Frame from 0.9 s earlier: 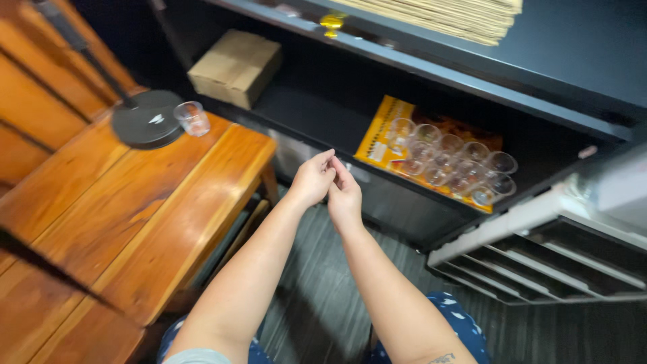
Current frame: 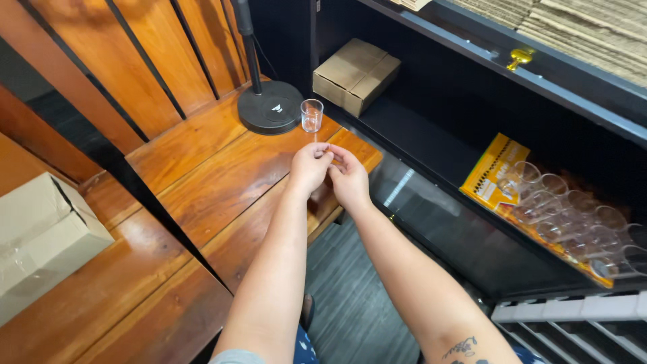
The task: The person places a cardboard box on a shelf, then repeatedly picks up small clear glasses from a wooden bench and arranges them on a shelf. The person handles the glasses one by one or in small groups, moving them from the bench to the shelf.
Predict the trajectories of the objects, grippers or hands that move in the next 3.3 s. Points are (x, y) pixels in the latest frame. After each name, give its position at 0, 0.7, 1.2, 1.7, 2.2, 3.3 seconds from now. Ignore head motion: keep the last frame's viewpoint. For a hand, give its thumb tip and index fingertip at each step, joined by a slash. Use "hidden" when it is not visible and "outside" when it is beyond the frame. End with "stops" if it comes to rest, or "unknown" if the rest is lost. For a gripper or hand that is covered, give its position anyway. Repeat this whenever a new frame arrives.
small clear glass: (311, 115) (311, 115) (313, 119) (340, 131) (436, 167) (517, 196)
left hand: (339, 152)/(336, 145) (318, 138)/(300, 118) (317, 147)/(301, 119) (345, 157)/(330, 127) (431, 198)/(430, 163) (525, 217)/(522, 183)
right hand: (330, 169)/(330, 143) (315, 135)/(328, 112) (313, 138)/(317, 114) (340, 154)/(349, 125) (433, 193)/(453, 168) (515, 221)/(538, 198)

